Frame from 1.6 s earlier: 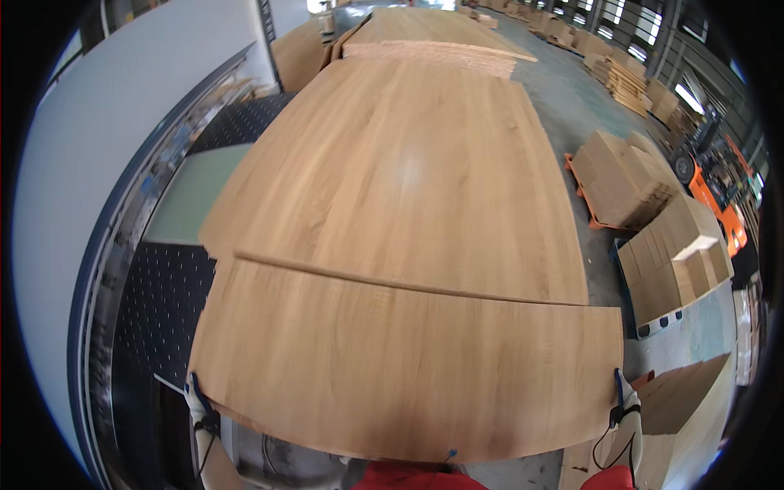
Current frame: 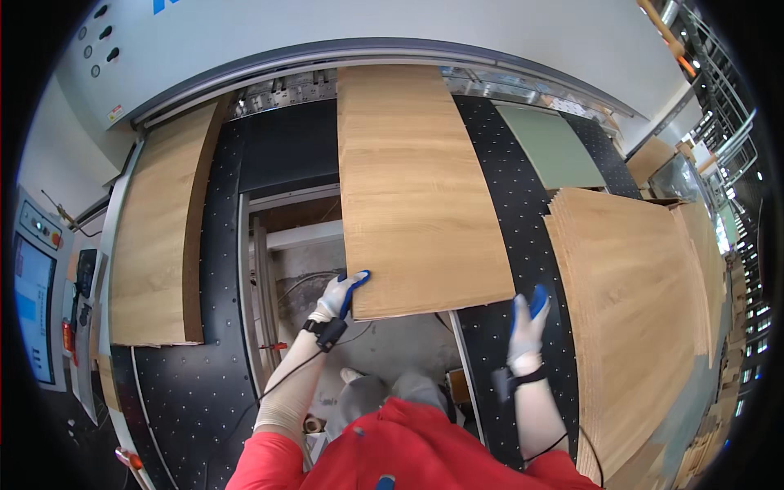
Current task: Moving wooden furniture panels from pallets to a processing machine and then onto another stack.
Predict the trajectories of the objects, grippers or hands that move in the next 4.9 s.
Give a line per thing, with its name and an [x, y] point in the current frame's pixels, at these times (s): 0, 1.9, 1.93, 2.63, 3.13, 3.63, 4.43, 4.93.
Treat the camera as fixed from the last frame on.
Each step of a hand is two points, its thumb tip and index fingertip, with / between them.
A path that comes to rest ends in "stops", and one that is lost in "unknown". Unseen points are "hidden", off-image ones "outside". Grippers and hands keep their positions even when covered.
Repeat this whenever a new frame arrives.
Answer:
stack of long oak-grain panels: [414, 190] [315, 318] [314, 320] [327, 340] [329, 310] [271, 259] [258, 212] [265, 219]
left hand: [373, 276]/[376, 273] [294, 451]/[296, 438] [295, 454]/[297, 441] outside/[326, 487] outside [312, 478]/[319, 461] [286, 458]/[299, 438] [325, 450]/[329, 436]
right hand: [513, 300]/[527, 294] [425, 247]/[397, 251] [426, 237]/[398, 243] [448, 246]/[431, 243] [425, 204]/[412, 206] [338, 162]/[323, 172] [320, 143]/[321, 138] [324, 118]/[319, 118]

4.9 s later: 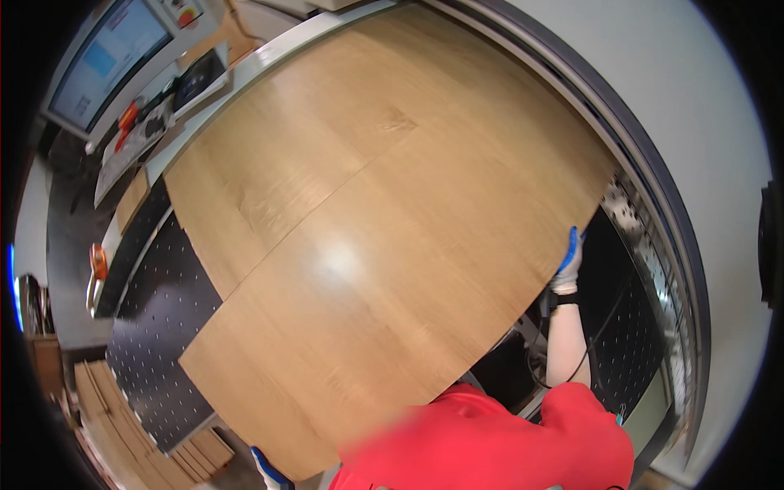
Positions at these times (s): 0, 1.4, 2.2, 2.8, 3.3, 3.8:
stack of long oak-grain panels: [416, 263] [405, 256] [392, 264] [417, 280] [407, 283] [420, 255]
left hand: [251, 448]/[264, 432] [336, 384]/[336, 362] [345, 370]/[334, 359] [247, 343]/[257, 324] [198, 242]/[205, 219] [203, 251]/[211, 227]
right hand: [575, 230]/[571, 215] [545, 251]/[520, 250] [504, 325]/[488, 309] [502, 331]/[487, 312] [492, 335]/[472, 313] [491, 326]/[469, 307]

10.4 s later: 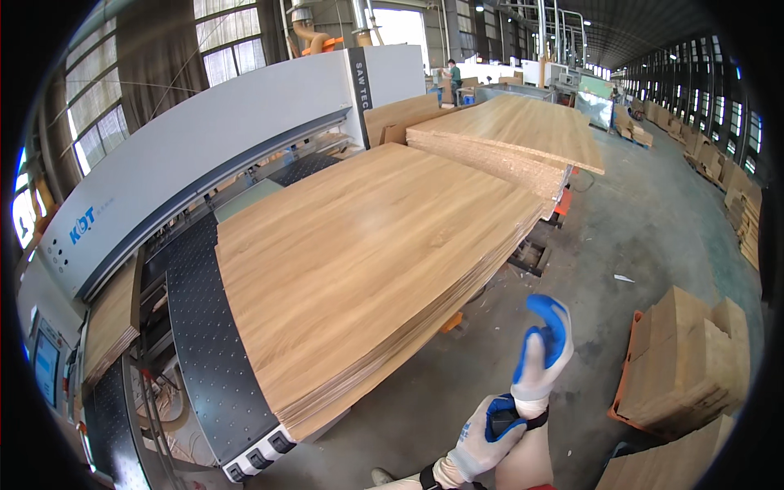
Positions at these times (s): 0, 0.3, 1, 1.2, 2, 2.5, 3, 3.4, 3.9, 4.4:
left hand: [523, 424]/[514, 405] [534, 419]/[527, 401] [387, 443]/[347, 409] [300, 467]/[257, 439] [295, 411]/[290, 401] [269, 323]/[290, 327] [279, 317]/[298, 327] [262, 331]/[286, 342] [331, 372]/[312, 350] [307, 385]/[289, 362]
right hand: [534, 331]/[541, 303] [574, 302]/[553, 285] [397, 308]/[372, 293] [307, 318]/[290, 293] [229, 317]/[228, 309] [245, 292]/[252, 281] [286, 299]/[287, 292] [272, 286]/[276, 289] [300, 258]/[283, 252] [275, 292]/[255, 288]

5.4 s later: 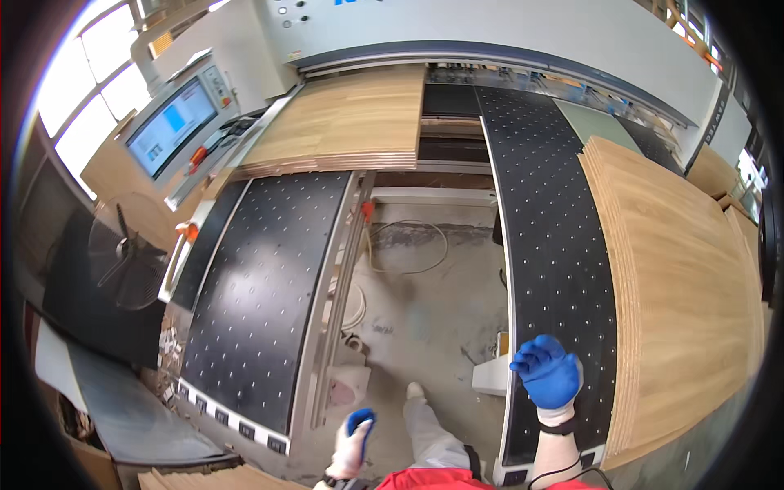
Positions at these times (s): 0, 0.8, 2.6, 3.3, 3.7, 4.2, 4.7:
stack of long oak-grain panels: [377, 113] [377, 113] [382, 105] [377, 108] [374, 121] [370, 124] [377, 134]
left hand: [373, 419]/[372, 408] [361, 205]/[371, 209] [351, 176]/[354, 185] [356, 175]/[361, 181] [362, 173]/[368, 178] [375, 173]/[373, 184] [293, 177]/[284, 187]
right hand: [555, 365]/[532, 340] [456, 150]/[449, 156] [420, 114]/[424, 120] [427, 97]/[422, 100] [426, 97]/[422, 100] [418, 124]/[412, 131] [418, 124]/[413, 134]

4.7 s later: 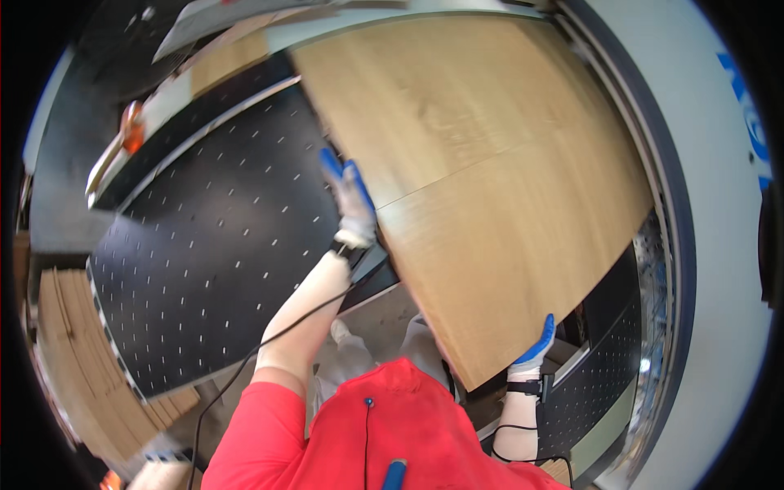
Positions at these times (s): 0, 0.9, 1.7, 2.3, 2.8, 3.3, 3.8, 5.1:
stack of long oak-grain panels: [521, 239] [586, 246] [577, 219] [560, 202] [569, 226] [536, 207] [542, 234] [548, 239]
left hand: [333, 177]/[319, 158] [378, 245]/[403, 239] [432, 302]/[434, 283] [421, 307]/[419, 287] [432, 298]/[439, 289] [329, 311]/[340, 314] [221, 363]/[233, 339] [188, 391]/[186, 384]
right hand: [554, 317]/[540, 300] [536, 299]/[520, 286] [608, 307]/[605, 290] [625, 241]/[621, 232] [579, 281]/[579, 269] [540, 309]/[523, 296] [543, 311]/[530, 299] [556, 337]/[547, 324]

